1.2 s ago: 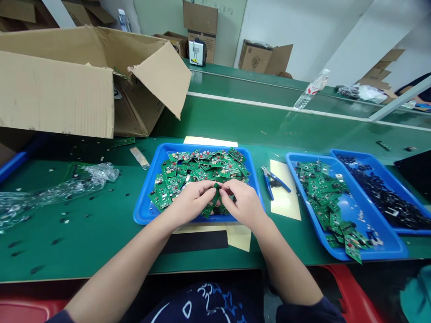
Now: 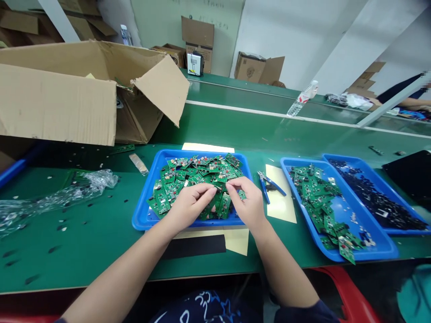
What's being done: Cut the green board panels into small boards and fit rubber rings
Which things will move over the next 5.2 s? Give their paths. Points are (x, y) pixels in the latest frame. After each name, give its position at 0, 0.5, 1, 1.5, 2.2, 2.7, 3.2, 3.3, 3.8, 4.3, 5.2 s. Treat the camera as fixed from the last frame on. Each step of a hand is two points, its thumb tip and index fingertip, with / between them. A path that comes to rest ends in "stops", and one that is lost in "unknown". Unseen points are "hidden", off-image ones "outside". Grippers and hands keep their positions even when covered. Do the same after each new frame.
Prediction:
black rubber ring: (224, 187) (229, 182) (229, 183) (222, 185) (222, 193) (222, 196) (215, 184) (216, 186) (222, 186) (226, 182) (225, 191)
left hand: (216, 190)/(214, 205) (220, 195)/(222, 181) (219, 195)/(221, 184) (213, 190)/(216, 179) (216, 197)/(219, 184) (219, 203)/(221, 188) (216, 192)/(220, 185) (217, 192)/(219, 184) (221, 195)/(220, 200) (222, 199)/(221, 189) (217, 193)/(221, 183)
right hand: (229, 188)/(225, 190) (229, 190)/(228, 189) (229, 191)/(227, 196) (227, 185)/(221, 190) (221, 201)/(229, 206) (221, 205)/(229, 209) (224, 190)/(225, 184) (220, 194)/(221, 191) (230, 188)/(228, 193) (232, 186)/(230, 186) (226, 191)/(227, 198)

